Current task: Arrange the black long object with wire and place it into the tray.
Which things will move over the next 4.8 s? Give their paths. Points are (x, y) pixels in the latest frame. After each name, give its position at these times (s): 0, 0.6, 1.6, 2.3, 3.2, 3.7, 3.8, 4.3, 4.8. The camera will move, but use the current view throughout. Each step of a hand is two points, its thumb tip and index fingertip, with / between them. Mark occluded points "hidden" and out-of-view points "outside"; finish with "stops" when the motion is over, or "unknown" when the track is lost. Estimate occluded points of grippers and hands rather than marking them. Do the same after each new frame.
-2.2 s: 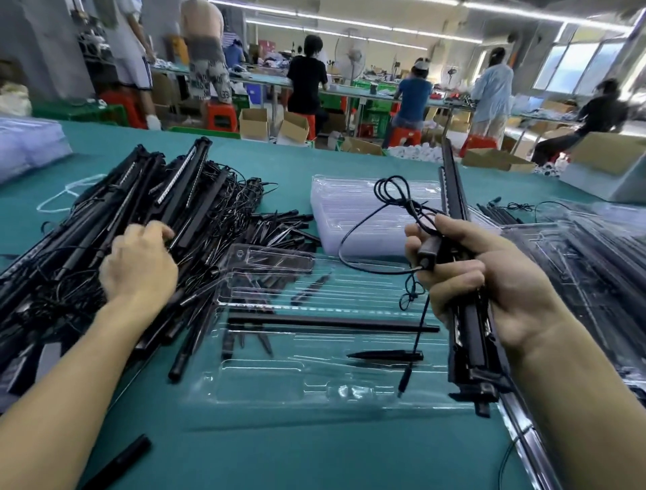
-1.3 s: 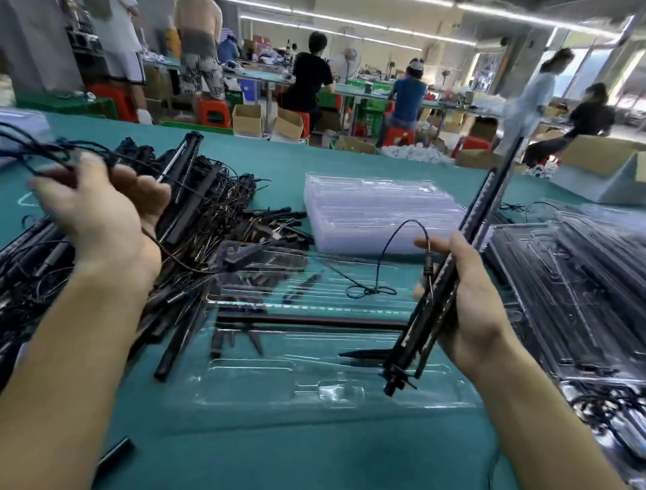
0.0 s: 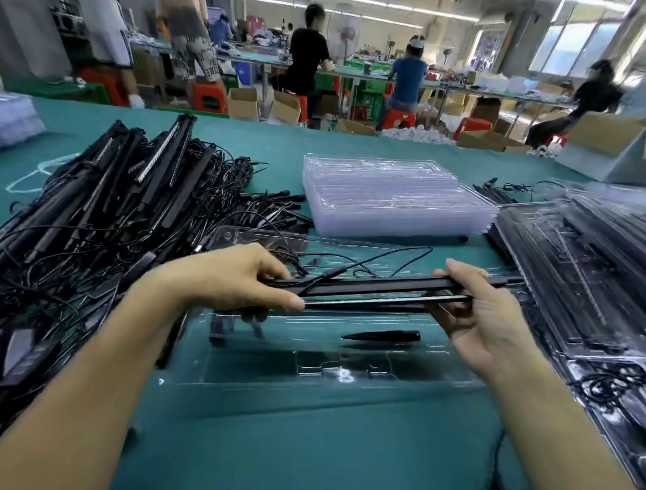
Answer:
black multi-arm LED light bar with wire: (363, 291) (336, 316) (333, 321) (322, 322) (318, 326) (322, 336) (322, 342) (321, 347) (327, 344)
clear plastic clamshell tray: (328, 321) (328, 321) (328, 321) (328, 321) (328, 321) (328, 321) (322, 344) (326, 350) (329, 346)
left hand: (308, 305)/(280, 309) (283, 302)/(257, 318) (279, 347)/(283, 309) (211, 322)/(221, 305) (198, 331)/(209, 314) (259, 346)/(264, 321) (257, 350)/(263, 323) (263, 357)/(275, 325) (274, 362)/(283, 325)
right hand: (440, 262)/(449, 266) (418, 317)/(437, 295) (422, 323)/(417, 321) (432, 326)/(423, 321) (423, 332)/(417, 325) (422, 347)/(412, 339) (427, 355)/(420, 349) (445, 356)/(443, 350) (464, 347)/(458, 338)

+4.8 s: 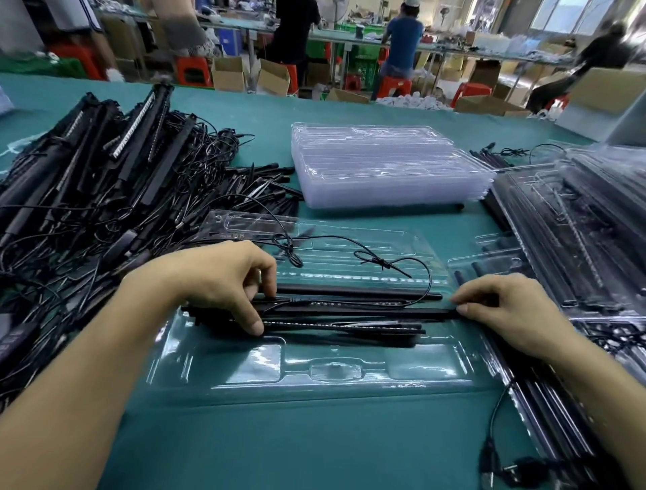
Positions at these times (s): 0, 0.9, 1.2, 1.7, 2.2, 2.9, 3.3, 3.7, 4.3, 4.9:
black multi-arm LED light bar with wire: (319, 315) (320, 317) (314, 318) (315, 319) (317, 319) (308, 318) (303, 317) (297, 321) (298, 333) (294, 303)
left hand: (265, 335)/(273, 298) (272, 333)/(269, 303) (273, 330)/(270, 300) (275, 334)/(271, 299) (285, 332)/(281, 299) (223, 350)/(239, 299) (228, 341)/(236, 302) (224, 344)/(235, 305) (224, 343)/(219, 303) (226, 299)/(214, 276)
right hand: (458, 313)/(452, 304) (448, 317)/(445, 316) (424, 344)/(415, 337) (412, 355)/(418, 352) (415, 351)/(415, 350) (396, 313)/(399, 313) (309, 295)/(311, 296) (276, 278)/(288, 284) (281, 343)/(296, 320) (302, 312)/(322, 309)

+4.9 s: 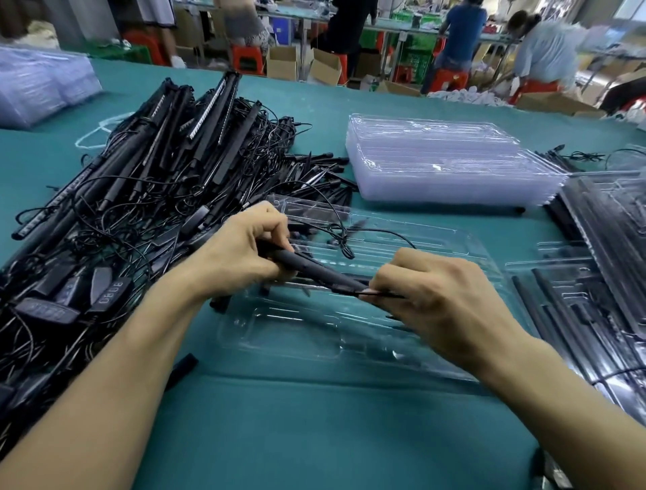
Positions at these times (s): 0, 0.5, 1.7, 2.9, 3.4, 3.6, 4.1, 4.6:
black multi-arm LED light bar with wire: (353, 286) (359, 276) (359, 305) (356, 278) (359, 300) (360, 299) (364, 303) (371, 306)
left hand: (287, 276)/(283, 253) (296, 272)/(278, 246) (286, 317)/(287, 295) (290, 240)/(290, 257) (290, 280)/(286, 278) (315, 301)/(319, 280) (309, 320)/(318, 285) (316, 314)/(318, 287)
right hand: (364, 295)/(382, 295) (391, 314)/(382, 262) (388, 339)/(403, 343) (416, 223)/(419, 234) (403, 308)/(402, 301) (417, 303)/(408, 300) (459, 312)/(448, 303) (465, 326)/(446, 309)

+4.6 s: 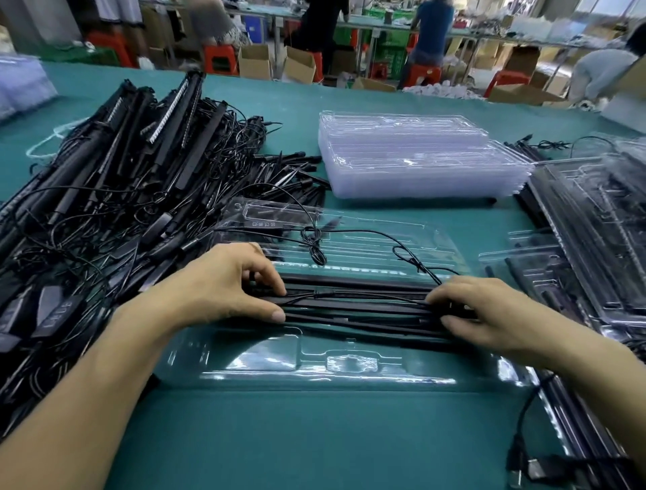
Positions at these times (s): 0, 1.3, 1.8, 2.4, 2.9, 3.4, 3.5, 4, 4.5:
left hand: (286, 321)/(289, 292) (289, 318)/(297, 285) (289, 318)/(292, 284) (290, 317)/(294, 286) (290, 314)/(294, 284) (293, 306)/(297, 279) (293, 309)/(295, 281) (299, 316)/(308, 283) (300, 316)/(310, 281)
right hand: (442, 321)/(423, 305) (452, 315)/(430, 301) (461, 319)/(423, 299) (462, 325)/(428, 306) (466, 320)/(462, 311) (465, 305)/(455, 296) (459, 315)/(451, 305) (464, 325)/(458, 314) (486, 249)/(486, 249)

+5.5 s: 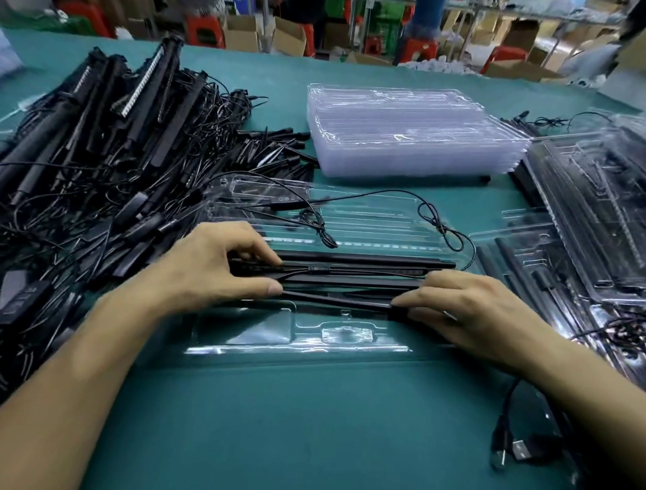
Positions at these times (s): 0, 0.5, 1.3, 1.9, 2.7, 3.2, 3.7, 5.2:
black multi-arm LED light bar with wire: (338, 284) (333, 287) (331, 285) (329, 280) (321, 281) (323, 281) (322, 277) (320, 275)
left hand: (287, 287)/(281, 265) (231, 252)/(237, 247) (210, 228)/(202, 243) (222, 250)/(214, 231) (212, 271)/(201, 238) (211, 273)/(214, 242) (222, 271)/(210, 237) (234, 272)/(213, 236)
right hand: (412, 313)/(396, 305) (421, 311)/(400, 309) (290, 292)/(265, 278) (278, 285)/(245, 270) (375, 266)/(342, 263) (384, 276)/(365, 269) (401, 264)/(391, 260) (396, 257)/(384, 254)

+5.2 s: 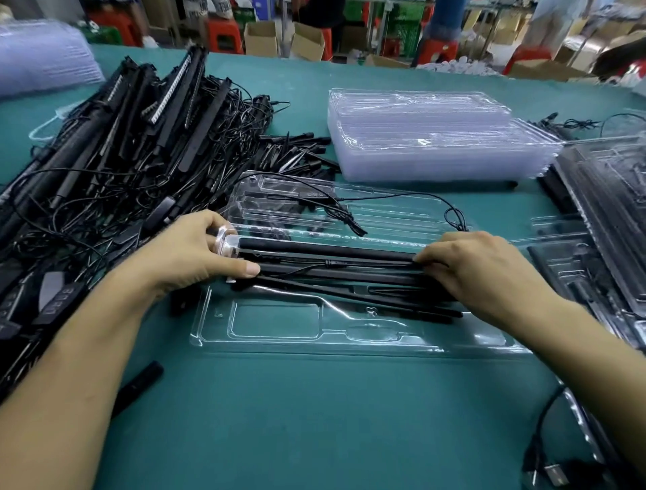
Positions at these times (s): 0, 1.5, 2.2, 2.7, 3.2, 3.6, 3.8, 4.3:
left hand: (259, 275)/(238, 240) (273, 278)/(267, 217) (272, 276)/(264, 215) (245, 271)/(256, 214) (237, 265)/(252, 219) (232, 249)/(248, 217) (213, 238)/(242, 214) (242, 271)/(250, 209)
right hand: (421, 263)/(408, 260) (422, 280)/(408, 274) (418, 287)/(412, 275) (406, 308)/(389, 301) stops

